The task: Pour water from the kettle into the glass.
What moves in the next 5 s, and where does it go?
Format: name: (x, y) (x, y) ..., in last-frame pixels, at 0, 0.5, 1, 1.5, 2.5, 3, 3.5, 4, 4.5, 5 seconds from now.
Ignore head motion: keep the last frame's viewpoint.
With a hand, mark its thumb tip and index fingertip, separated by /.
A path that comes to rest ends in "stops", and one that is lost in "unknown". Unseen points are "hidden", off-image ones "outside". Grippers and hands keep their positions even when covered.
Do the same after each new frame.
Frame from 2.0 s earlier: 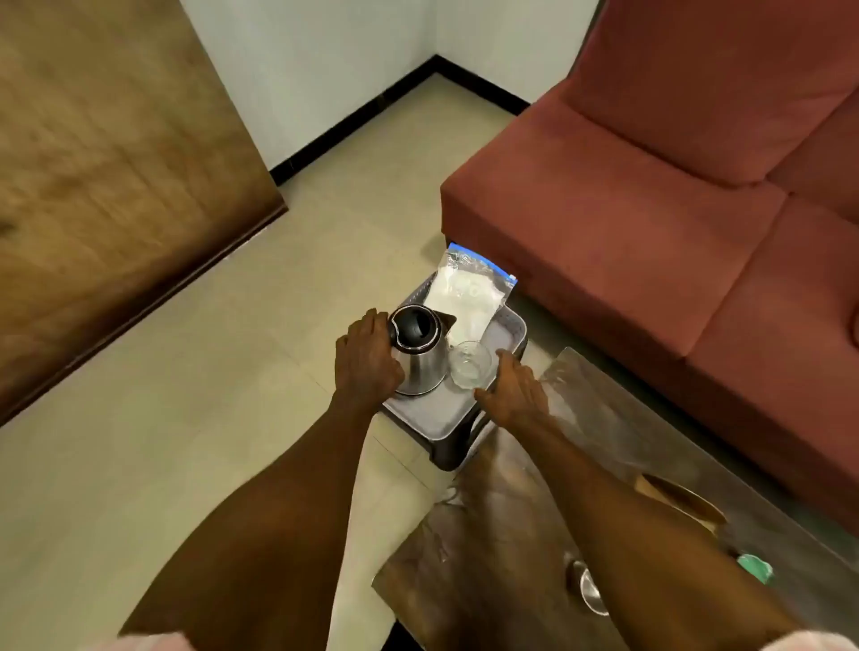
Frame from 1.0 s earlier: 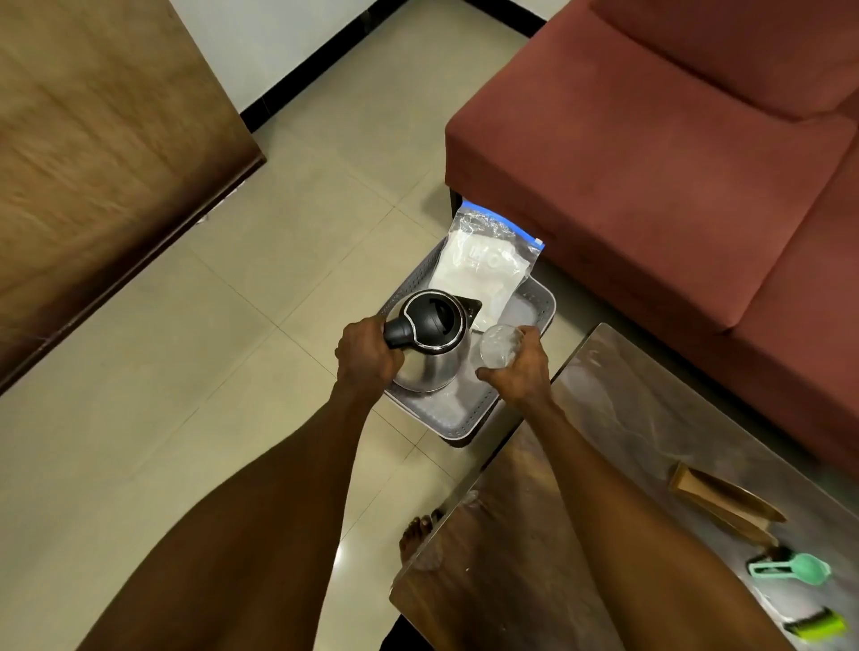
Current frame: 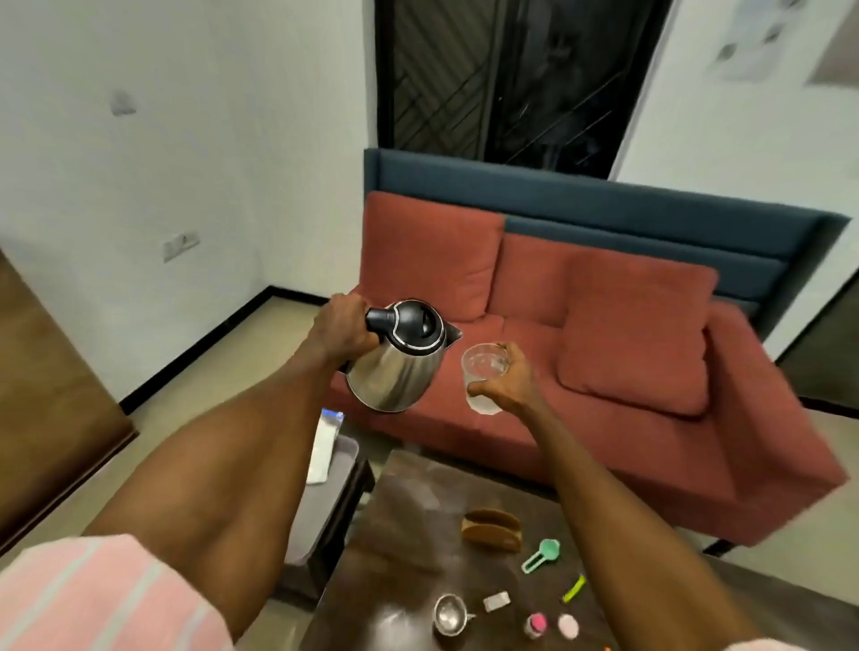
stainless steel kettle: (399, 357) (571, 305) (652, 275) (651, 276) (619, 271) (593, 267) (580, 263) (577, 267) (571, 265) (566, 265)
clear drinking glass: (485, 377) (672, 343) (741, 360) (715, 380) (666, 375) (642, 373) (623, 369) (622, 379) (617, 385) (617, 388)
left hand: (369, 334)/(361, 332) (555, 265)/(556, 258) (672, 223)/(676, 204) (676, 231)/(683, 215) (641, 214)/(643, 211) (615, 215)/(616, 210) (599, 207)/(599, 206) (597, 209)/(597, 209) (592, 210)/(592, 208) (586, 208)/(585, 209)
right hand: (467, 393)/(490, 356) (649, 354)/(673, 307) (714, 365)/(759, 318) (681, 385)/(727, 340) (632, 379)/(678, 334) (609, 378)/(653, 335) (595, 374)/(636, 332) (590, 383)/(633, 338) (584, 385)/(624, 343) (586, 384)/(622, 344)

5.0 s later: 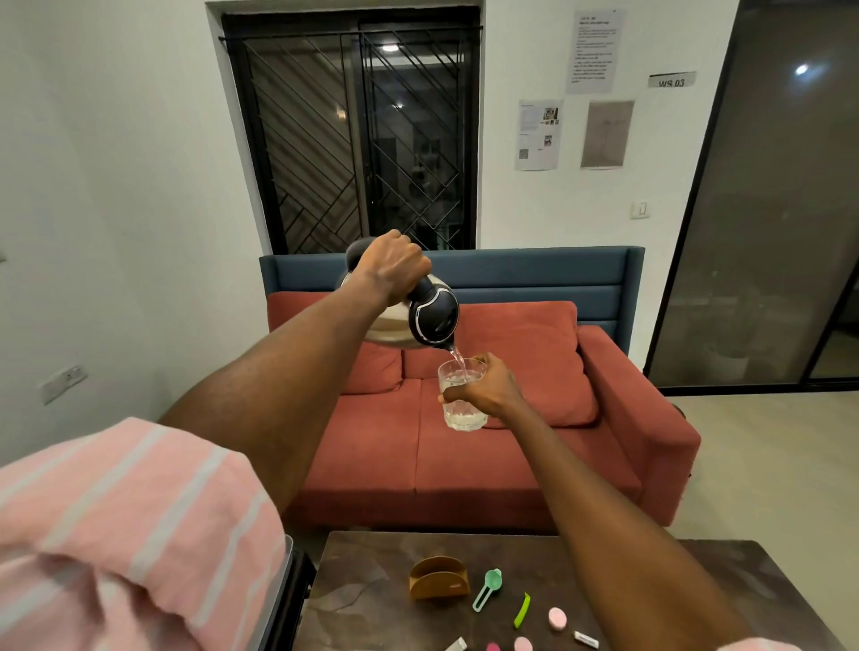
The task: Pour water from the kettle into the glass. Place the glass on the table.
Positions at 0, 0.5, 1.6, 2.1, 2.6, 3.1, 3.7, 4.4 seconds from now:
stainless steel kettle: (409, 315) (405, 315) (385, 334) (336, 392) (228, 515) (189, 592) (207, 622) (206, 635)
clear drinking glass: (463, 395) (460, 396) (455, 380) (408, 399) (286, 489) (217, 534) (250, 544) (230, 552)
left hand: (406, 275)/(407, 275) (404, 272)/(404, 274) (379, 305)/(375, 294) (316, 364)/(312, 358) (174, 508)/(176, 499) (124, 593)/(122, 589) (143, 627)/(144, 621) (141, 645)/(138, 630)
right hand: (435, 396)/(466, 364) (434, 396)/(464, 365) (431, 383)/(462, 352) (392, 408)/(417, 374) (270, 507)/(290, 462) (202, 563)/(225, 516) (232, 575)/(255, 528) (212, 580)/(235, 535)

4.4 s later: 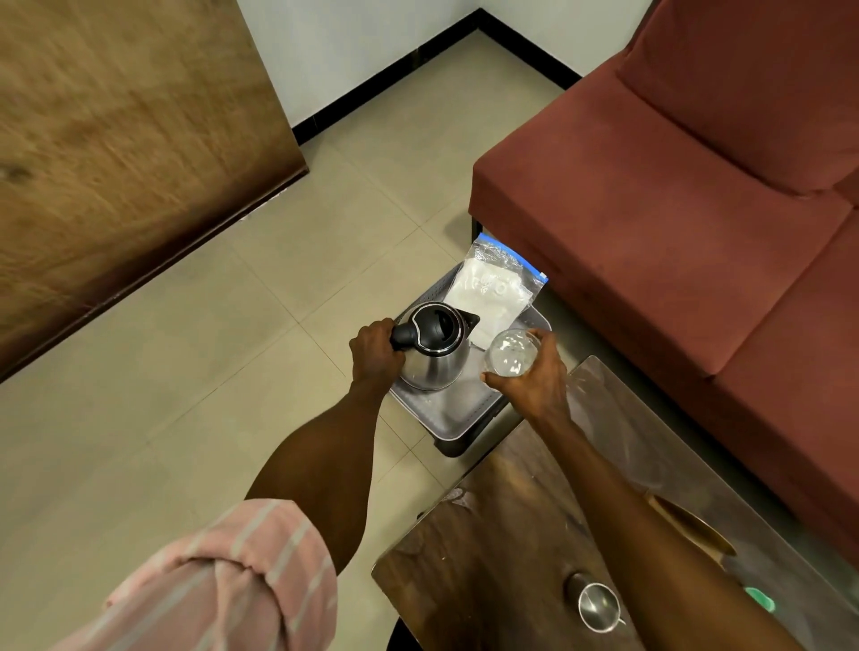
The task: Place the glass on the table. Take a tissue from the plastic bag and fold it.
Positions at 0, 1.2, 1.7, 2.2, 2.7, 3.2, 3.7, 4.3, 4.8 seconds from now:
stainless steel kettle: (434, 346) (415, 338) stops
clear drinking glass: (513, 354) (692, 473) outside outside outside outside outside outside outside
left hand: (389, 356)/(392, 343) (710, 563)/(701, 471) outside outside outside outside outside outside outside
right hand: (481, 375)/(527, 333) (681, 540)/(750, 454) outside outside outside outside outside outside outside

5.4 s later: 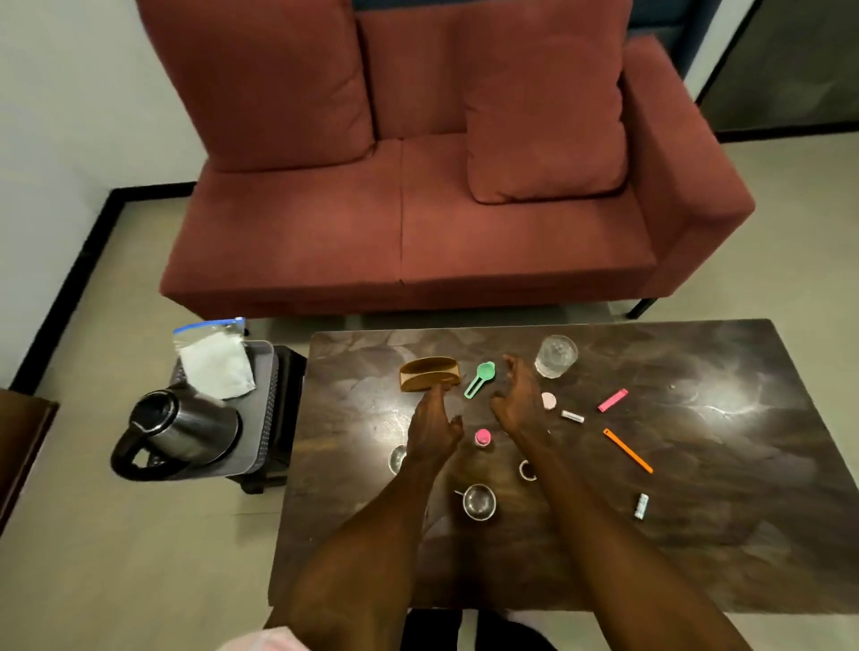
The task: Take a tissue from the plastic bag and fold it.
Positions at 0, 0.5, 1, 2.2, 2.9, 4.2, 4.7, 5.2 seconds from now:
blue-zip plastic bag of tissues: (215, 358) (215, 358) (215, 358) (182, 317) (375, 298) (575, 249) (503, 238) (514, 282)
left hand: (463, 417)/(446, 387) (326, 409)/(305, 386) (209, 338)/(194, 325) (192, 304)/(195, 293) (348, 236)/(361, 224) (455, 171)/(465, 164) (475, 90)/(503, 77) (524, 164)/(500, 189)
right hand: (495, 400)/(506, 362) (365, 398)/(358, 367) (241, 340)/(237, 331) (202, 311)/(197, 314) (386, 222)/(370, 212) (709, 124)/(691, 127) (551, 162)/(543, 162) (521, 204)/(518, 199)

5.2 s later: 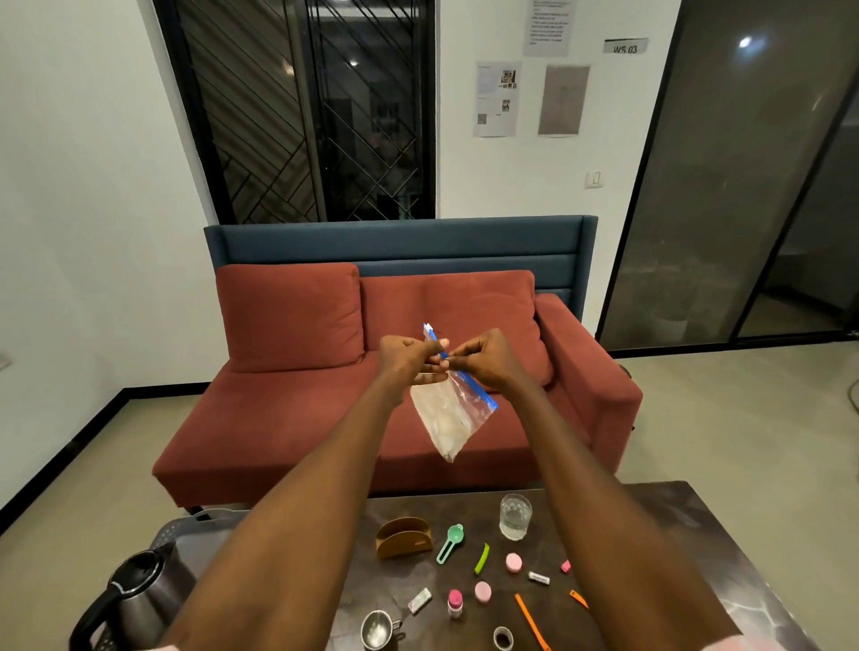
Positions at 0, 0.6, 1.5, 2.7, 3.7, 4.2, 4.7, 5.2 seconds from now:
blue-zip plastic bag of tissues: (451, 404) (447, 407) (456, 416) (431, 401) (381, 453) (317, 538) (281, 568) (289, 604)
white tissue: hidden hidden hidden hidden (433, 421) (342, 526) (302, 547) (334, 595)
left hand: (448, 346)/(439, 358) (445, 348)/(449, 354) (433, 359)/(435, 357) (425, 358)/(424, 348) (350, 417)/(364, 415) (303, 488)/(299, 495) (278, 557)/(274, 550) (276, 635)/(288, 624)
right hand: (450, 364)/(448, 362) (453, 355)/(452, 356) (484, 373)/(466, 374) (436, 373)/(440, 382) (454, 386)/(436, 375) (312, 512)/(318, 518) (307, 572)/(308, 562) (312, 638)/(309, 612)

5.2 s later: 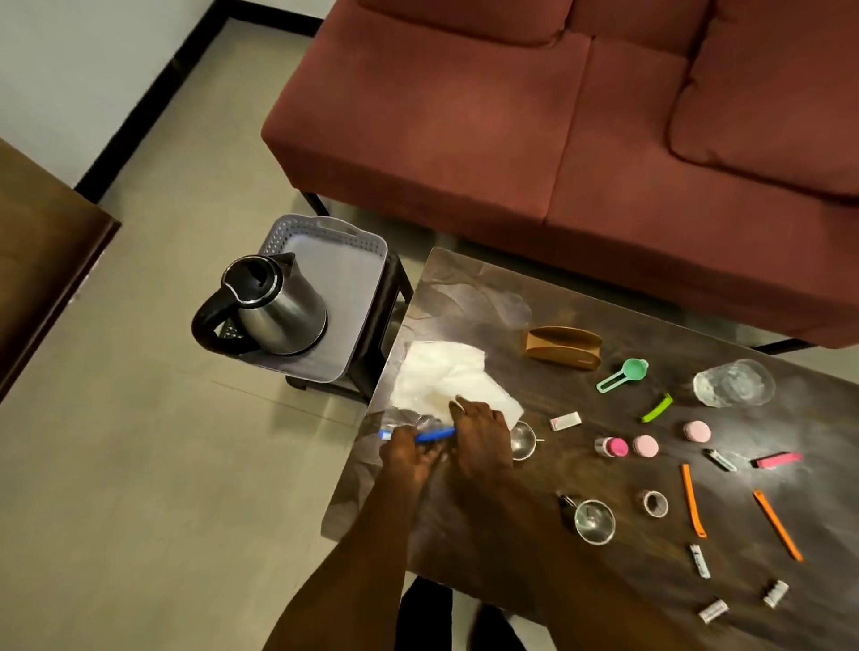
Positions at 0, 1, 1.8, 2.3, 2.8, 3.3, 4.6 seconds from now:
blue-zip plastic bag of tissues: (432, 389) (475, 511) hidden hidden hidden hidden hidden
white tissue: (486, 399) (700, 375) hidden hidden hidden hidden hidden
left hand: (420, 429)/(437, 427) (644, 330)/(636, 342) unknown
right hand: (456, 436)/(451, 401) (754, 362)/(760, 335) unknown

